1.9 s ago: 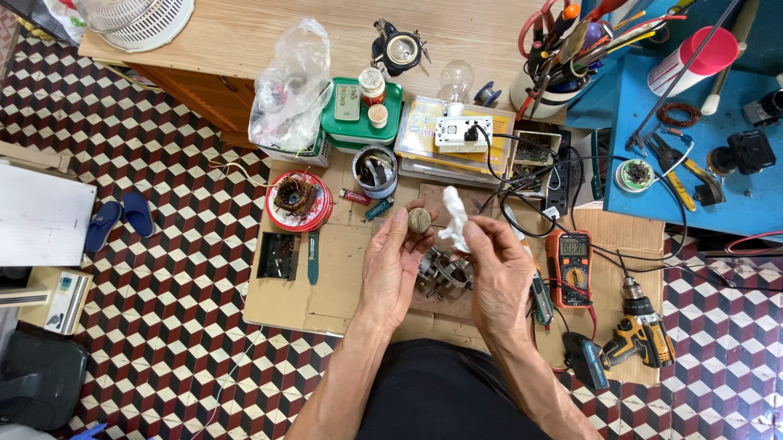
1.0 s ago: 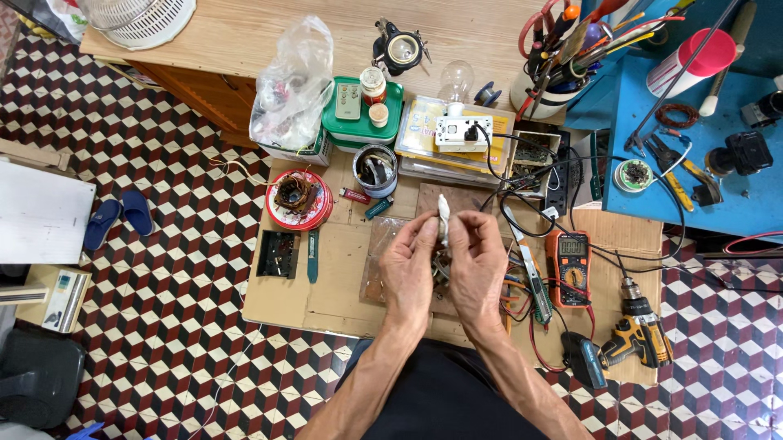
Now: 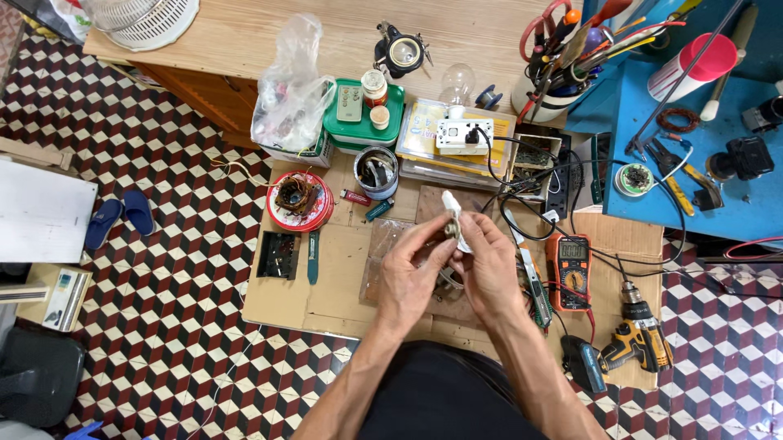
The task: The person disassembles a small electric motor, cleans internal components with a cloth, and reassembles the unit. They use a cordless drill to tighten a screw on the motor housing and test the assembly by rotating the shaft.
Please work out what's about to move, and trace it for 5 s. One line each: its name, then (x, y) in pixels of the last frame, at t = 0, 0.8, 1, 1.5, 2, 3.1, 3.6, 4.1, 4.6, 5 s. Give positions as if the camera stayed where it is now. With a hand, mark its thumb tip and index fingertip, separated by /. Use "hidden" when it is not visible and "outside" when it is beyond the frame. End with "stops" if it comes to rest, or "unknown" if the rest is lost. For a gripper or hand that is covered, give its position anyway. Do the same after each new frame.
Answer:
small round beige gear: (450, 229) (454, 231) (450, 233) (433, 236) hidden (439, 256) hidden hidden hidden hidden
crumpled white tissue: (455, 218) (458, 221) (458, 238) (446, 240) (455, 250) (460, 246) (472, 266) (462, 259) (452, 252) (479, 326)
left hand: (452, 245)/(445, 213) (458, 249)/(451, 215) (457, 251)/(452, 221) (438, 249)/(441, 220) (448, 236)/(454, 216) (427, 265)/(433, 246) (350, 167)/(346, 165) (351, 179)/(347, 178) (390, 298)/(367, 277) (384, 294)/(375, 290)
right hand: (466, 219)/(455, 219) (472, 232)/(464, 230) (468, 235)/(456, 233) (460, 252)/(447, 230) (458, 246)/(456, 235) (467, 250)/(460, 246) (486, 265)/(484, 260) (456, 239)/(457, 232) (457, 243)/(453, 236) (469, 292)/(466, 308)

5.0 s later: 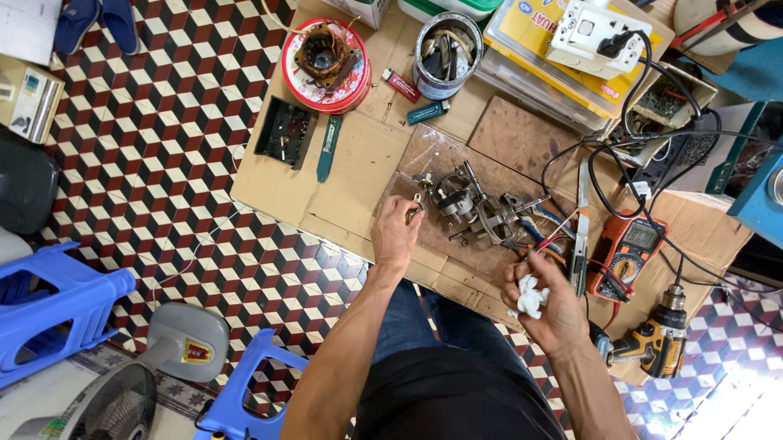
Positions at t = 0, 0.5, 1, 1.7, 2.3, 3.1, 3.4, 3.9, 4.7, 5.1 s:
crumpled white tissue: (531, 297) (493, 303) (547, 310) (573, 329) (564, 327) (549, 323) (532, 312) (517, 307) (529, 336) (526, 338)
beige plastic gearbox cover: (415, 207) (455, 248) (523, 260) (560, 274) (547, 274) (526, 276) (505, 267) (284, 138) stops
left hand: (422, 215)/(413, 208) (440, 262)/(444, 249) (469, 263)/(484, 251) (489, 286)/(493, 257) (481, 282)/(495, 277) (500, 292)/(509, 282) (474, 274)/(480, 272) (270, 163)/(275, 172) (464, 252)/(461, 237) (476, 250)/(469, 243)
right hand: (535, 255)/(523, 271) (472, 270)/(461, 238) (530, 286)/(523, 249) (590, 283)/(538, 273) (580, 280)/(533, 285) (559, 270)/(523, 267) (532, 256)/(495, 268) (527, 269)/(501, 271) (531, 299)/(519, 303) (525, 301)/(513, 304)

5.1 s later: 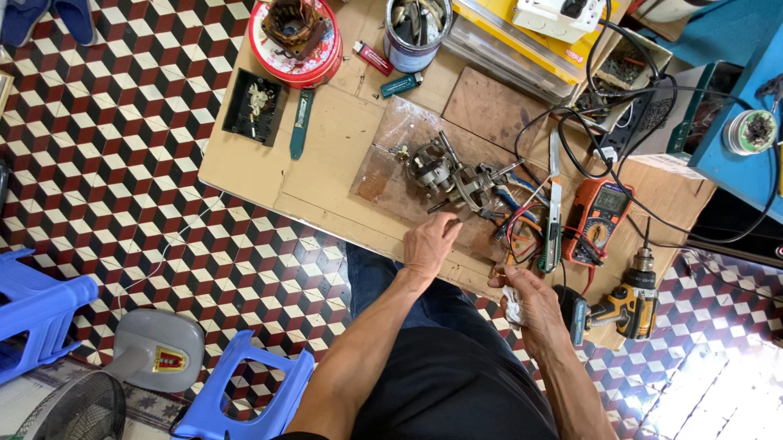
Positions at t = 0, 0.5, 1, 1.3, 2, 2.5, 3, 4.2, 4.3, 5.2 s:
crumpled white tissue: (513, 306) (501, 302) (496, 302) (496, 290) (503, 261) (504, 257) (499, 252) (474, 229) (467, 237) (466, 287)
small beige crank gear: (403, 153) (403, 153) (406, 163) (401, 167) (454, 196) (452, 198) (436, 194) (404, 41) hidden hidden
small metal link arm: hidden hidden hidden (385, 174) (495, 208) (496, 215) (489, 216) (460, 181) hidden hidden
left hand: (460, 226)/(453, 220) (405, 199)/(395, 189) (402, 169)/(400, 152) (403, 175)/(394, 161) (462, 237)/(471, 210) (468, 239)/(462, 214) (445, 234)/(447, 204) (390, 33)/(402, 23) (402, 23)/(415, 12) (422, 183)/(447, 147)
right hand: (510, 269)/(499, 274) (495, 266)/(486, 271) (489, 263)/(482, 272) (489, 250)/(479, 251) (505, 220)/(494, 198) (510, 225)/(499, 198) (505, 222)/(487, 196) (471, 187)/(464, 180) (470, 195)/(466, 190) (478, 271)/(471, 259)

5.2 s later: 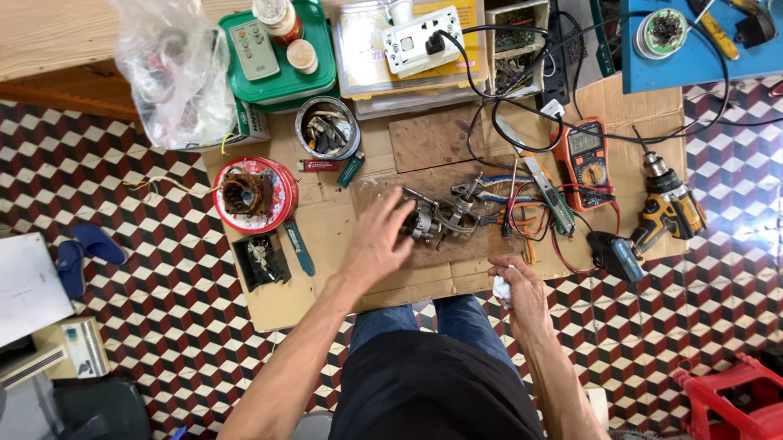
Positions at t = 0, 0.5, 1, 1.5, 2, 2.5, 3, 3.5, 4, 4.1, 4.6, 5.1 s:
crumpled white tissue: (502, 288) (497, 279) (488, 271) (478, 222) (504, 166) (454, 148) stops
rear motor housing with gearbox: (420, 220) (420, 219) (417, 231) (375, 209) (469, 254) (501, 264) (531, 289) (533, 285) (571, 263) (536, 250) (443, 229) hidden
front motor housing with rotor and shaft: (456, 213) (456, 213) (456, 213) (456, 213) (456, 213) (456, 213) (451, 199) (449, 202) (447, 182) (435, 182) (393, 255) (453, 287)
left hand: (411, 235)/(410, 197) (412, 238)/(417, 200) (409, 253)/(413, 218) (385, 225)/(369, 190) (485, 278)/(468, 230) (520, 302)/(503, 229) (456, 225)/(443, 195) (448, 231)/(449, 187) (440, 192)/(434, 172) (422, 190)/(424, 174) (376, 304)/(371, 227) (494, 348)/(405, 255)
right hand: (503, 268)/(492, 259) (490, 276)/(484, 262) (482, 267)/(474, 257) (476, 227)/(482, 207) (494, 243)/(502, 211) (517, 266)/(499, 252) (561, 284)/(536, 277) (569, 286)/(547, 276) (599, 273)/(577, 259) (552, 254)/(540, 238) (439, 251)/(442, 204) (496, 322)/(479, 253)

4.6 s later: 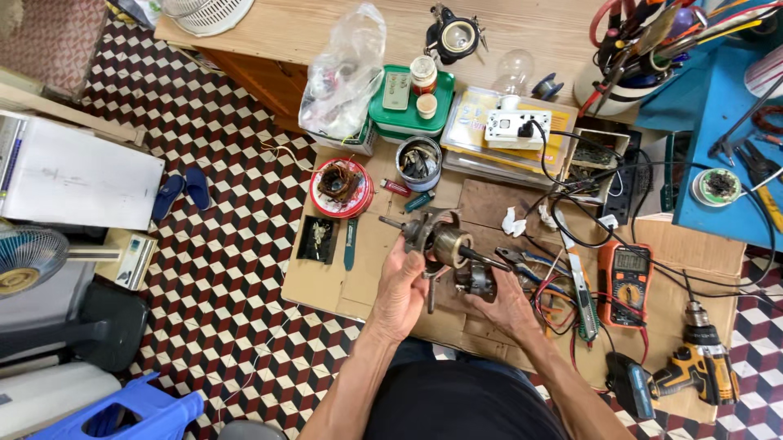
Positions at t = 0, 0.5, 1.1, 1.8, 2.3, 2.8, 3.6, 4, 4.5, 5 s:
rear motor housing with gearbox: (478, 281) hidden hidden hidden hidden hidden hidden hidden hidden (483, 315)
front motor housing with rotor and shaft: (438, 242) (481, 281) (488, 302) (476, 309) (426, 306) (413, 311) (429, 303) (432, 299) (440, 304) (447, 302)
left hand: (414, 257)/(430, 223) (486, 327)/(448, 242) (511, 356)/(460, 263) (486, 358)/(452, 275) (392, 330)/(395, 269) (390, 286)/(396, 286) (404, 280)/(414, 269) (422, 285)/(425, 267) (412, 290)/(425, 273) (430, 308)/(412, 271)
right hand: (466, 296)/(486, 259) (494, 321)/(505, 258) (516, 327)/(514, 275) (503, 336)/(508, 291) (462, 326)/(447, 322) (455, 299)/(425, 318) (462, 307)/(441, 311) (463, 300)/(447, 306) (487, 266)/(448, 297) (509, 308)/(504, 282)

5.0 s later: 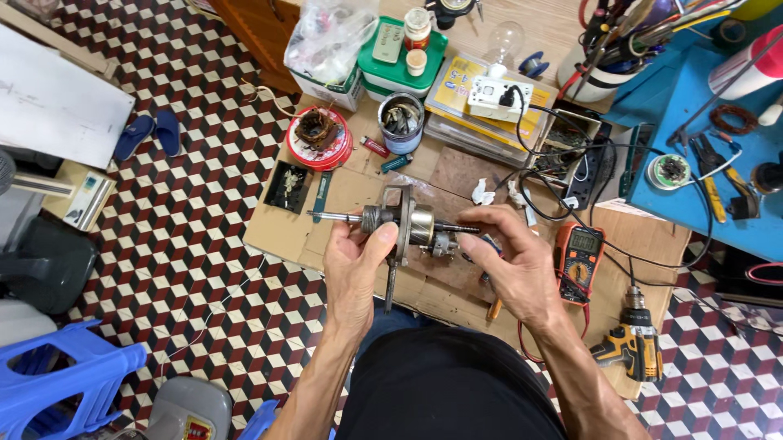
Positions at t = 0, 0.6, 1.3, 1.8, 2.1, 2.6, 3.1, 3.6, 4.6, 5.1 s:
rear motor housing with gearbox: (443, 243) (443, 243) (443, 243) (443, 243) (434, 241) (451, 238) (489, 250) (494, 252) (459, 246) (447, 247)
front motor housing with rotor and shaft: (406, 224) (415, 226) (413, 230) (377, 215) (339, 229) (351, 240) (383, 257) (399, 264) (400, 248) (397, 245)
left hand: (390, 228)/(377, 200) (401, 227)/(389, 208) (394, 222)/(400, 218) (351, 207)/(373, 211) (306, 224)/(330, 220) (320, 236)/(346, 232) (352, 255)/(376, 244) (367, 263)/(388, 253) (380, 245)/(390, 239) (380, 244)/(384, 232)
right hand: (464, 244)/(464, 221) (464, 235)/(461, 229) (454, 244)/(457, 233) (479, 234)/(494, 194) (448, 270)/(453, 226) (450, 256)/(472, 230) (549, 238)/(484, 225) (543, 239)/(498, 220) (498, 235)/(473, 222) (493, 234)/(459, 227)

